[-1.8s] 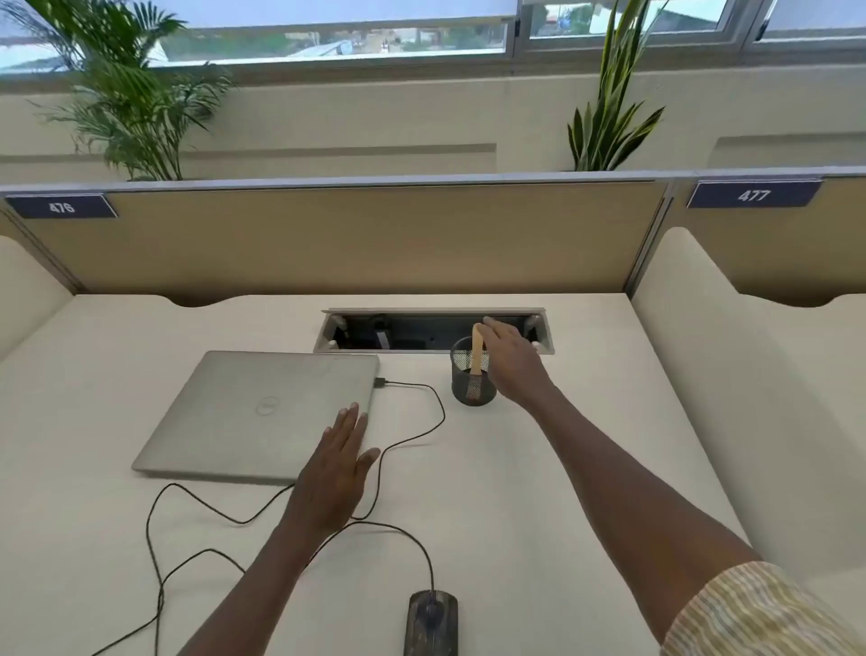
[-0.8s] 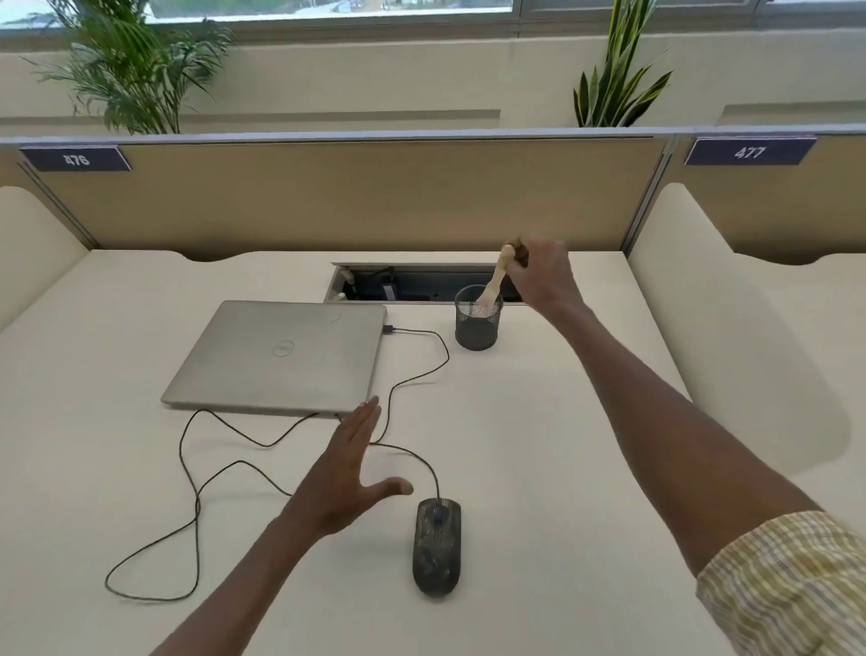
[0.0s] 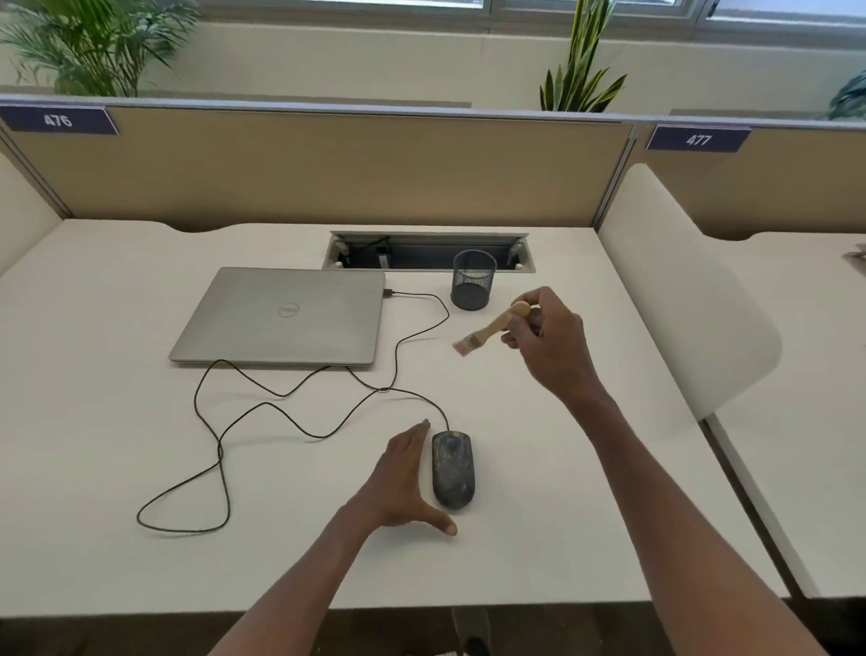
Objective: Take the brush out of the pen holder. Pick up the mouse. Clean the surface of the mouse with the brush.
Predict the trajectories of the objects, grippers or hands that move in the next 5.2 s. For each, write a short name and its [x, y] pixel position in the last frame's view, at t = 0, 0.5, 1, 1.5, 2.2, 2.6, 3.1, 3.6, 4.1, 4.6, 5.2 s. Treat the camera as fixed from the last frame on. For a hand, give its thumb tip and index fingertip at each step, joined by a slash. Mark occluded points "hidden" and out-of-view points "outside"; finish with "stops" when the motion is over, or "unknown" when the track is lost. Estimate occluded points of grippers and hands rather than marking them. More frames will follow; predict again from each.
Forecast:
small wooden-handled brush: [490, 330] [526, 383] [579, 427] [684, 545] outside outside outside outside outside outside outside
dark wired computer mouse: [453, 468] [453, 468] [454, 464] [497, 574] outside outside outside outside outside outside outside
left hand: [462, 528]/[423, 421] [465, 520]/[435, 425] [470, 519]/[440, 435] outside/[482, 542] outside outside outside outside outside outside outside
right hand: [516, 315]/[519, 311] [555, 378]/[559, 374] [614, 413]/[618, 406] [704, 532]/[732, 477] outside outside outside outside outside outside outside

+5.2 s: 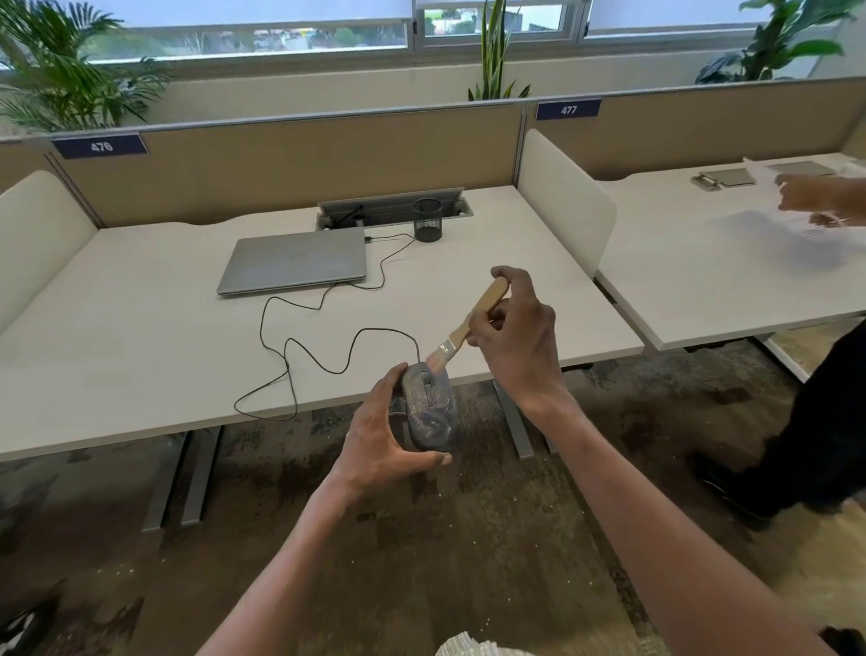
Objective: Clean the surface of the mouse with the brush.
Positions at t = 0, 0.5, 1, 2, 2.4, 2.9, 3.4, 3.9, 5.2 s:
small wooden-handled brush: [467, 327] [445, 338] [451, 351] [456, 325] [464, 322] [454, 323] [433, 348] [444, 348] [438, 337]
dark wired computer mouse: [428, 406] [431, 406] [432, 408] [420, 407] [415, 394] [423, 385] [418, 386] [416, 385] [397, 379]
left hand: [453, 456]/[406, 366] [452, 455]/[409, 364] [453, 459]/[406, 367] [446, 458]/[399, 364] [440, 446]/[392, 354] [451, 434]/[400, 345] [447, 434]/[395, 345] [444, 435]/[394, 348] [423, 424]/[372, 346]
right hand: [475, 312]/[497, 268] [451, 325]/[449, 284] [457, 333]/[460, 284] [470, 316]/[468, 286] [490, 311]/[477, 294] [479, 312]/[469, 297] [457, 341]/[440, 328] [454, 334]/[459, 309] [464, 325]/[455, 310]

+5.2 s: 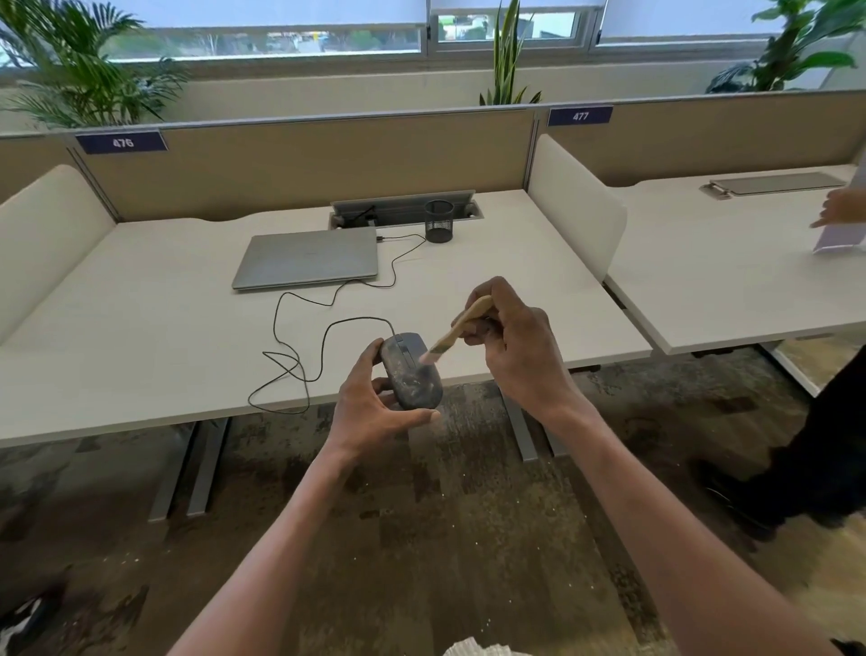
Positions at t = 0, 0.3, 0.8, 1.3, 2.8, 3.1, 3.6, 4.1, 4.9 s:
small wooden-handled brush: [455, 331] [444, 354] [443, 362] [449, 368] [481, 343] [455, 323] [450, 306] [437, 294] [468, 335]
left hand: [436, 417]/[388, 340] [437, 415]/[388, 338] [437, 411]/[388, 339] [431, 403]/[380, 336] [436, 401]/[395, 327] [440, 410]/[399, 333] [443, 415]/[404, 335] [442, 422]/[406, 338] [429, 414]/[393, 334]
right hand: [480, 320]/[472, 305] [461, 348]/[451, 331] [460, 359]/[450, 344] [469, 367]/[456, 354] [515, 337]/[499, 319] [473, 314]/[462, 294] [466, 295]/[460, 278] [457, 283]/[446, 268] [502, 329]/[492, 314]

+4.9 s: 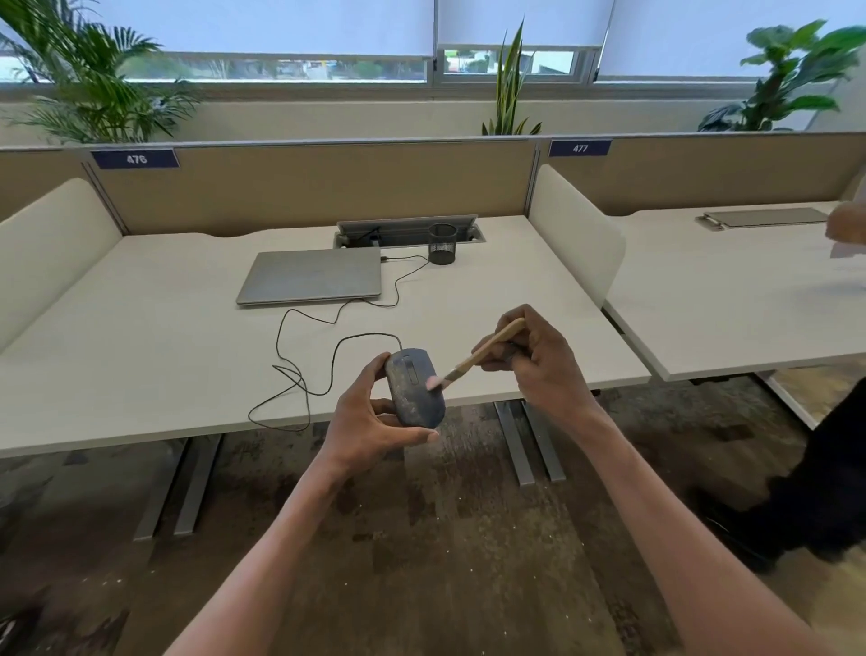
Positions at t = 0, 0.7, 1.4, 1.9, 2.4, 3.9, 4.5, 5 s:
small wooden-handled brush: [475, 357] [460, 372] [476, 361] [478, 390] [471, 333] [478, 337] [495, 348] [516, 337]
dark wired computer mouse: [415, 388] [416, 383] [418, 387] [417, 385] [434, 398] [441, 376] [444, 375] [448, 388]
left hand: [434, 435]/[400, 355] [442, 431]/[399, 352] [439, 433]/[399, 352] [440, 434]/[400, 353] [450, 446]/[413, 358] [445, 424]/[414, 372] [458, 410]/[411, 374] [457, 423]/[413, 383]
right hand: [508, 353]/[498, 338] [483, 365]/[473, 354] [496, 357]/[494, 339] [508, 377]/[488, 365] [493, 324]/[486, 309] [468, 348]/[473, 345] [487, 352]/[495, 348] [523, 325]/[532, 322]

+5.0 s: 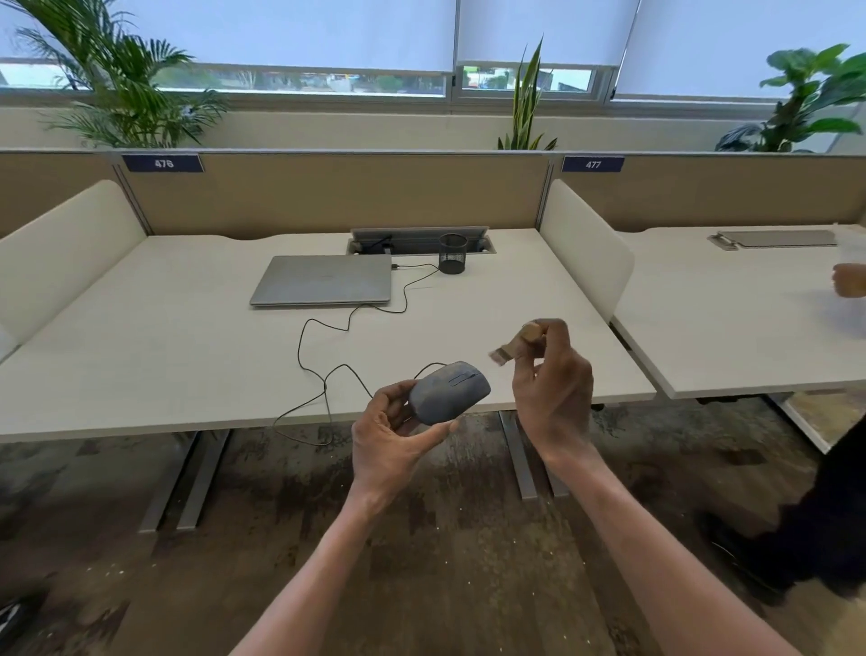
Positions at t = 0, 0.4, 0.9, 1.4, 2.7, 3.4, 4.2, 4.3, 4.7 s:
small wooden-handled brush: [516, 345] [452, 353] [382, 376] [377, 356] [418, 332] [394, 335] [431, 336] [438, 336] [443, 338]
dark wired computer mouse: [448, 392] [451, 401] [445, 409] [440, 401] [432, 396] [433, 400] [435, 403] [435, 407] [442, 415]
left hand: [455, 427]/[414, 387] [460, 428]/[420, 391] [451, 429]/[414, 399] [445, 430]/[404, 387] [440, 431]/[387, 366] [440, 437]/[379, 366] [431, 434]/[397, 395] [431, 437]/[401, 400] [439, 447]/[411, 416]
right hand: [523, 334]/[532, 332] [457, 345]/[459, 314] [363, 352]/[361, 341] [362, 330]/[358, 316] [416, 313]/[413, 289] [392, 311]/[393, 296] [434, 313]/[432, 290] [442, 313]/[439, 293] [447, 318]/[442, 297]

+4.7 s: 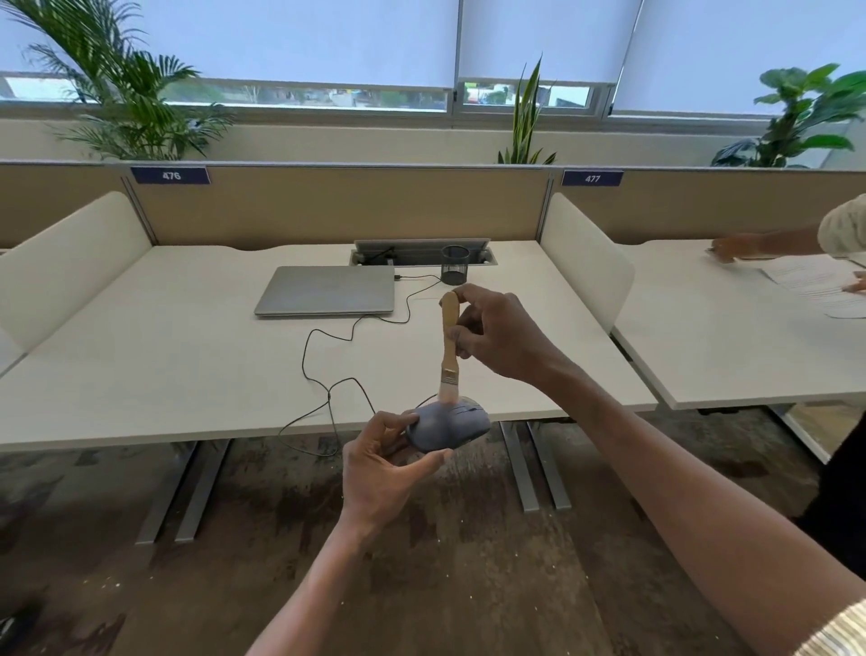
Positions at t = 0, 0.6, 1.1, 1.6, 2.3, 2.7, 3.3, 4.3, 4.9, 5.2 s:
small wooden-handled brush: [449, 349] [441, 356] [425, 366] [423, 376] [450, 378] [452, 384] [460, 372] [475, 377] stops
dark wired computer mouse: [448, 425] [448, 433] [434, 445] [431, 445] [431, 453] [429, 451] [429, 448] [434, 448] [434, 444] [436, 459]
left hand: [446, 457]/[417, 426] [442, 471]/[418, 431] [430, 476]/[400, 425] [426, 483]/[396, 432] [425, 490]/[398, 437] [422, 486]/[396, 434] [420, 485]/[393, 433] [426, 488]/[398, 435] [425, 484]/[398, 432] [426, 498]/[401, 442]
right hand: [453, 329]/[448, 308] [445, 331]/[443, 320] [432, 344]/[431, 331] [429, 354]/[427, 338] [460, 361]/[458, 343] [463, 364]/[456, 351] [480, 355]/[467, 342] [501, 363]/[482, 349] [512, 359]/[491, 346] [508, 363]/[488, 351]

